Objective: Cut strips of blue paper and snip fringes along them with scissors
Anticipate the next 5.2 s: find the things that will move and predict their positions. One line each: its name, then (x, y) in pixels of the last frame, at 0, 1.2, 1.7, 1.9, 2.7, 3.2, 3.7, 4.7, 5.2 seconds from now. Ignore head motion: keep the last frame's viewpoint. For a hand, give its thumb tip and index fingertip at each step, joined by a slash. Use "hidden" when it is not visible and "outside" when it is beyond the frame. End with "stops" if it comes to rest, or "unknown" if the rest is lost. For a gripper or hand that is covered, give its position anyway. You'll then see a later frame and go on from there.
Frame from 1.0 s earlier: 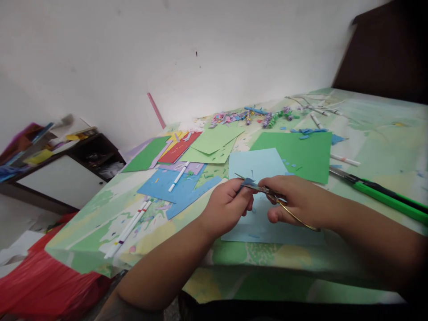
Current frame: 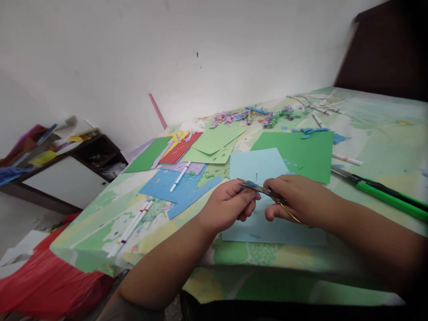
left hand: (255, 188)/(256, 199) (253, 189)/(251, 199) (253, 189)/(254, 199) (251, 184)/(250, 197) (254, 189)/(255, 199) (249, 184)/(252, 192) (250, 187)/(252, 197) (247, 185)/(249, 194) (252, 191)/(251, 201)
right hand: (259, 216)/(271, 201) (259, 214)/(264, 205) (256, 212)/(270, 202) (258, 213)/(266, 201) (256, 216)/(270, 204) (257, 205)/(266, 199) (257, 211)/(264, 203) stops

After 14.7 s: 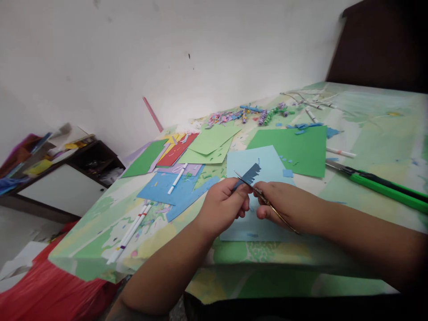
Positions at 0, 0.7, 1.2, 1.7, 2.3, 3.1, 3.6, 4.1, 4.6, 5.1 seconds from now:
blue paper strip: (249, 175) (245, 171) (247, 173) (244, 171) (247, 174) (247, 171) (249, 171) (247, 165) (255, 166) (257, 168)
left hand: (247, 184)/(249, 195) (242, 183)/(245, 196) (246, 184)/(249, 199) (242, 182)/(245, 198) (244, 186)/(245, 199) (242, 181)/(244, 192) (243, 182)/(244, 195) (240, 177)/(242, 189) (244, 178)/(242, 196) (244, 179)/(243, 194)

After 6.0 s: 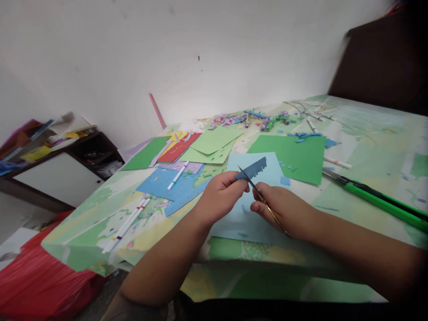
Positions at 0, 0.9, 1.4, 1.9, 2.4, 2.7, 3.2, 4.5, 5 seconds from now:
left hand: (244, 183)/(247, 192) (249, 183)/(249, 196) (249, 183)/(249, 197) (249, 185)/(250, 197) (250, 184)/(248, 198) (243, 181)/(247, 190) (245, 185)/(246, 196) (246, 183)/(244, 201) (246, 182)/(245, 200)

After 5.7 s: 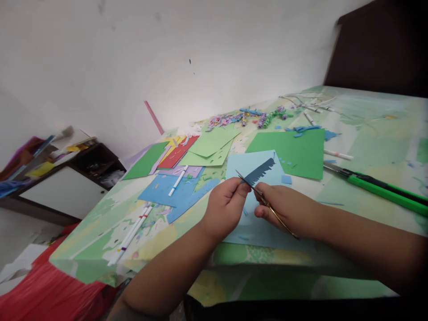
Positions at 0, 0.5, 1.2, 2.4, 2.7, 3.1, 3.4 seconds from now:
left hand: (246, 184)/(251, 194) (243, 181)/(246, 193) (245, 184)/(247, 197) (251, 196)/(253, 203) (251, 190)/(253, 198) (245, 180)/(245, 187) (246, 180)/(243, 189)
right hand: (251, 209)/(260, 206) (249, 211)/(256, 204) (250, 215)/(257, 206) (251, 212)/(260, 207) (252, 208)/(261, 204) (251, 201)/(261, 201) (252, 200)/(262, 201)

